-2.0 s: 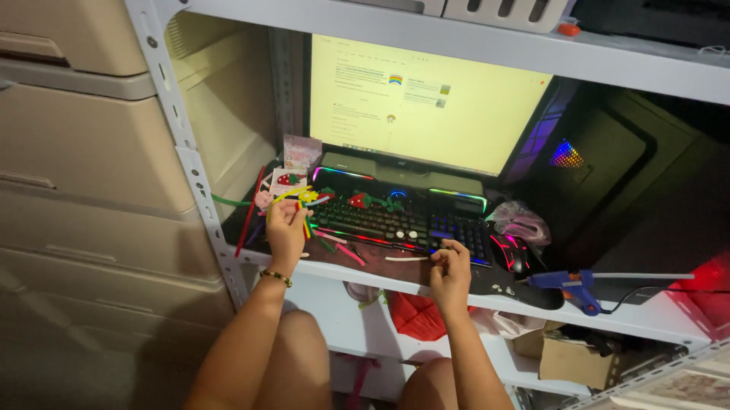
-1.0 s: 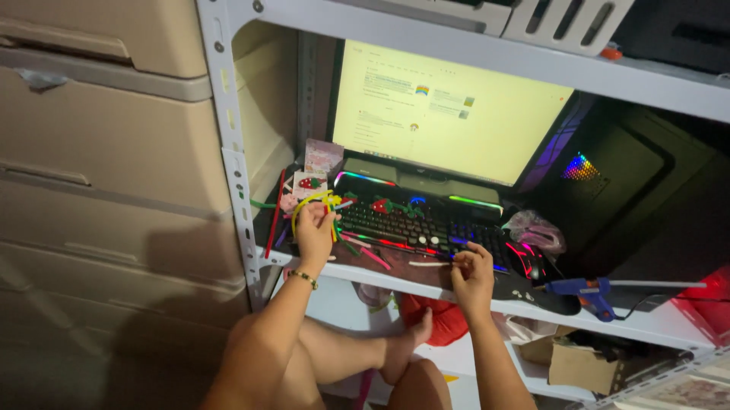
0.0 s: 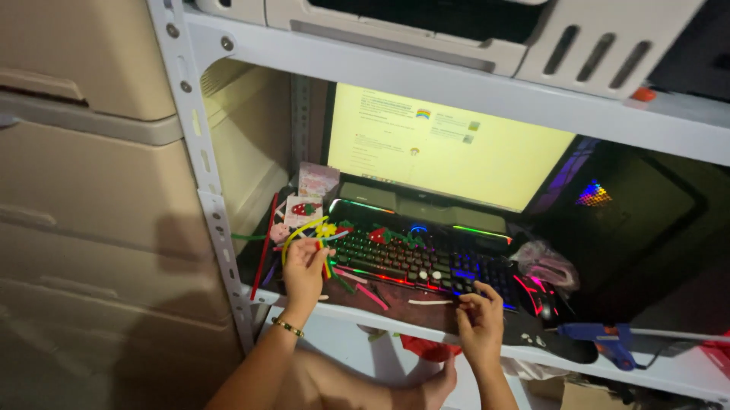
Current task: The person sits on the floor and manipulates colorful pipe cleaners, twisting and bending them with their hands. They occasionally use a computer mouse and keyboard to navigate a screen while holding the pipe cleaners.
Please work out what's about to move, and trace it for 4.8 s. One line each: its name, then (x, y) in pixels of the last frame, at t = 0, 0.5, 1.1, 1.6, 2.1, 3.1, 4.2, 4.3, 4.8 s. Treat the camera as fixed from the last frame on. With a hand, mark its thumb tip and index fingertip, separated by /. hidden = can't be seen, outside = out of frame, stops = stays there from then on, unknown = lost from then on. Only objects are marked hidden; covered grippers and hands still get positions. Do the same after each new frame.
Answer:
bundle of red, yellow and green pipe cleaners: (324, 260) (361, 264) (386, 291) (377, 286) (378, 284) (392, 309) (392, 323) (392, 316) (398, 320)
left hand: (325, 252)/(317, 243) (364, 260)/(357, 242) (390, 284)/(388, 267) (380, 277)/(376, 263) (378, 277)/(374, 263) (396, 308)/(394, 279) (384, 334)/(391, 329) (381, 323)/(389, 321) (384, 321)/(391, 324)
right hand: (463, 311)/(463, 299) (461, 311)/(461, 302) (460, 313)/(461, 302) (466, 319)/(465, 304) (460, 314)/(468, 301) (445, 320)/(444, 311) (420, 324)/(417, 318) (420, 320)/(417, 313) (403, 331)/(402, 334)

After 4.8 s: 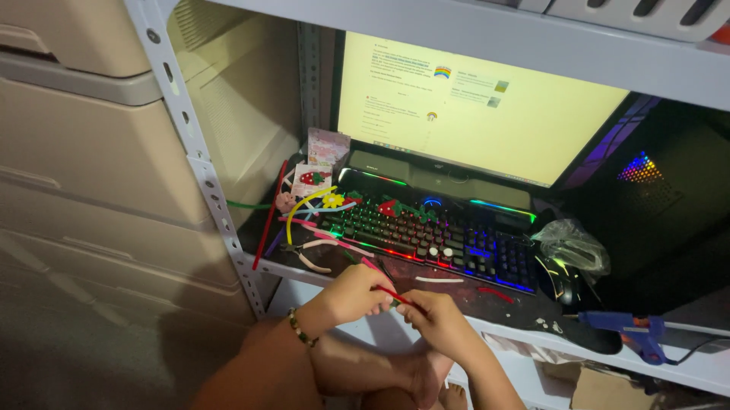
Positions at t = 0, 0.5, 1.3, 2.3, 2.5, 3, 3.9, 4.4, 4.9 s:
bundle of red, yellow and green pipe cleaners: (398, 298) (424, 250) (429, 254) (427, 250) (427, 251) (426, 253) (429, 253) (429, 252) (423, 253)
light blue pipe cleaner: hidden hidden hidden hidden hidden (307, 194) (305, 185) (329, 199) (419, 282)
light blue pipe cleaner: (325, 210) (325, 210) (364, 179) (303, 168) stops
long yellow pipe cleaner: (299, 204) (318, 211) (358, 227) (329, 190) (330, 190) (324, 196) stops
left hand: (383, 299)/(390, 302) (313, 202)/(316, 199) (342, 194)/(347, 184) (298, 211)/(293, 208) (297, 208)/(293, 206) (294, 208)/(286, 204) (283, 171)/(287, 162) (289, 178)/(296, 172) (405, 251)/(414, 238)
right hand: (403, 311)/(402, 313) (423, 262)/(413, 264) (427, 265)/(418, 263) (425, 265)/(416, 263) (426, 265)/(416, 263) (425, 265)/(416, 263) (427, 265)/(417, 264) (427, 263)/(417, 262) (425, 267)/(416, 268)

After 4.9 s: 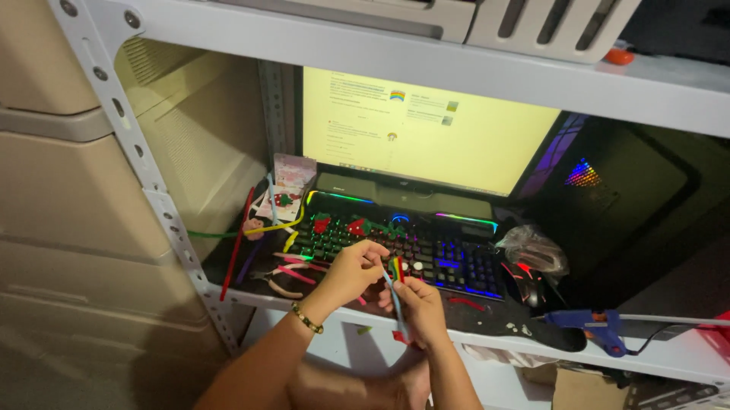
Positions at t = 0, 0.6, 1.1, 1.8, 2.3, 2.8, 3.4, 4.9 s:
bundle of red, yellow and green pipe cleaners: (397, 272) (398, 272) (394, 275) (394, 282) (395, 291) (388, 299) (383, 311) (397, 326)
light blue pipe cleaner: (395, 302) (399, 302) (397, 303) (400, 306) (399, 304) (402, 326) (400, 332) (416, 342)
left hand: (378, 272)/(387, 258) (388, 270)/(393, 257) (386, 266)/(390, 261) (387, 270)/(393, 258) (381, 274)/(382, 267) (377, 288)/(378, 282) (367, 303)/(370, 297) (377, 340)/(374, 353)
right hand: (399, 286)/(391, 288) (398, 284)/(390, 285) (394, 287)/(385, 289) (394, 289)/(387, 294) (401, 281)/(391, 291) (391, 305)/(385, 311) (396, 313)/(391, 329) (434, 342)/(424, 341)

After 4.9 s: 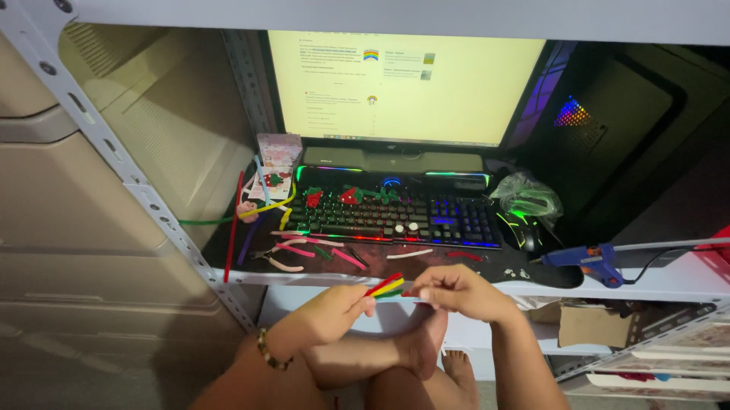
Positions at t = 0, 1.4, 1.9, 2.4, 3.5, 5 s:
bundle of red, yellow and green pipe cleaners: (386, 287) hidden (261, 319) (231, 327) (239, 329) (342, 281)
light blue pipe cleaner: (405, 300) hidden (283, 309) (258, 307) (256, 324) (377, 276)
small pliers with pale pink handles: (282, 254) (282, 254) (282, 254) (266, 265) (313, 211) (376, 303)
right hand: (422, 297)/(413, 297) (525, 294)/(598, 280) (401, 317)/(447, 255) (287, 286)/(284, 273) (325, 214)/(319, 213) (370, 311)/(362, 309)

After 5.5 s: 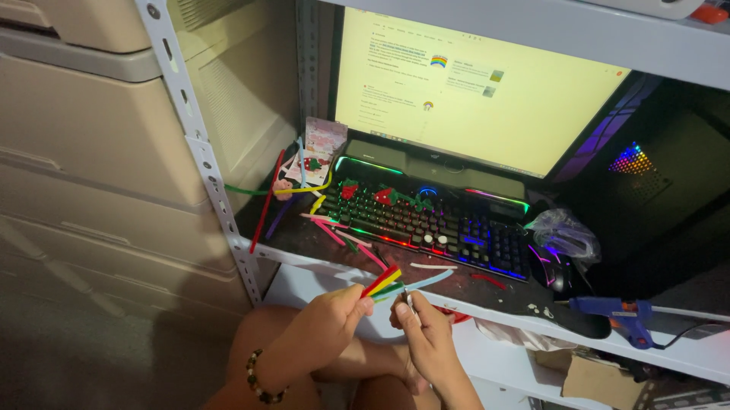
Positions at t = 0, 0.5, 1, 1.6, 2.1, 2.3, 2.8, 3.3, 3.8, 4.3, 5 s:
bundle of red, yellow and green pipe cleaners: (382, 282) (383, 283) (381, 283) (369, 271) (350, 264) (347, 264) (345, 264) (341, 262) (298, 245) (282, 242) (279, 240)
light blue pipe cleaner: (415, 285) (414, 285) (409, 284) (389, 272) (378, 264) (374, 265) (373, 264) (369, 260) (323, 240) (306, 235) (292, 246)
small pliers with pale pink handles: (407, 304) (409, 302) (407, 301) (392, 286) (380, 277) (379, 274) (379, 273) (372, 271) (332, 246) (318, 241) (346, 233)
left hand: (366, 306)/(363, 312) (367, 306)/(364, 311) (365, 307)/(361, 311) (353, 292)/(350, 300) (336, 286)/(335, 296) (335, 285)/(333, 296) (334, 285)/(334, 295) (328, 284)/(328, 292) (290, 262)/(292, 274) (277, 259)/(283, 270) (278, 258)/(285, 270)
right hand: (401, 308)/(394, 314) (402, 306)/(397, 314) (400, 306)/(399, 318) (389, 291)/(388, 309) (371, 281)/(367, 290) (372, 280)/(367, 292) (371, 279)/(370, 294) (365, 277)/(368, 283) (320, 258)/(334, 257) (302, 252)/(320, 252) (339, 244)/(352, 244)

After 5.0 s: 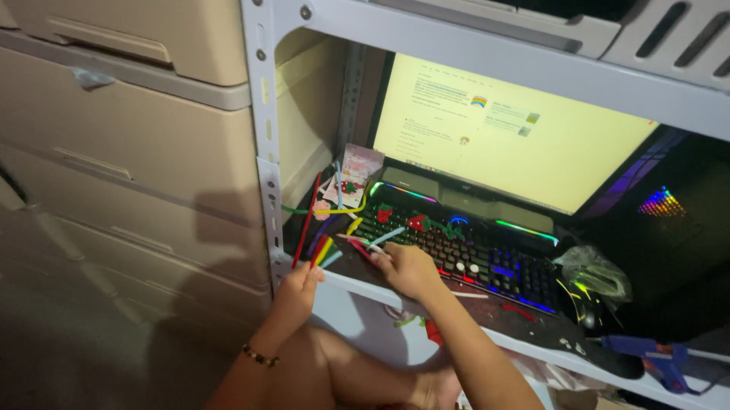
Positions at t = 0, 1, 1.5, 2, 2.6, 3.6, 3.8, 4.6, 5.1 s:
bundle of red, yellow and green pipe cleaners: (321, 253) (312, 262) (432, 281) (466, 283) (459, 283) (441, 284) stops
light blue pipe cleaner: (331, 260) (322, 266) (432, 288) (465, 290) (458, 290) (442, 291) stops
small pliers with pale pink handles: (378, 253) (368, 255) (551, 291) (533, 303) (523, 294) (520, 300) stops
purple pipe cleaner: (319, 231) (319, 231) (319, 231) (319, 231) (319, 231) hidden hidden (333, 204) (338, 199)
left hand: (318, 270)/(322, 282) (306, 281)/(313, 290) (415, 296)/(409, 298) (449, 293)/(438, 291) (442, 288)/(432, 292) (345, 222)/(347, 222) (316, 225)/(328, 214) (328, 217)/(318, 214) (332, 228)/(336, 207)
right hand: (375, 261)/(386, 262) (371, 255)/(366, 254) (563, 289)/(552, 285) (546, 298)/(540, 303) (508, 296)/(512, 295) (511, 306)/(508, 302) (508, 303)/(505, 301) (508, 300)/(506, 297) (514, 299)/(506, 295)

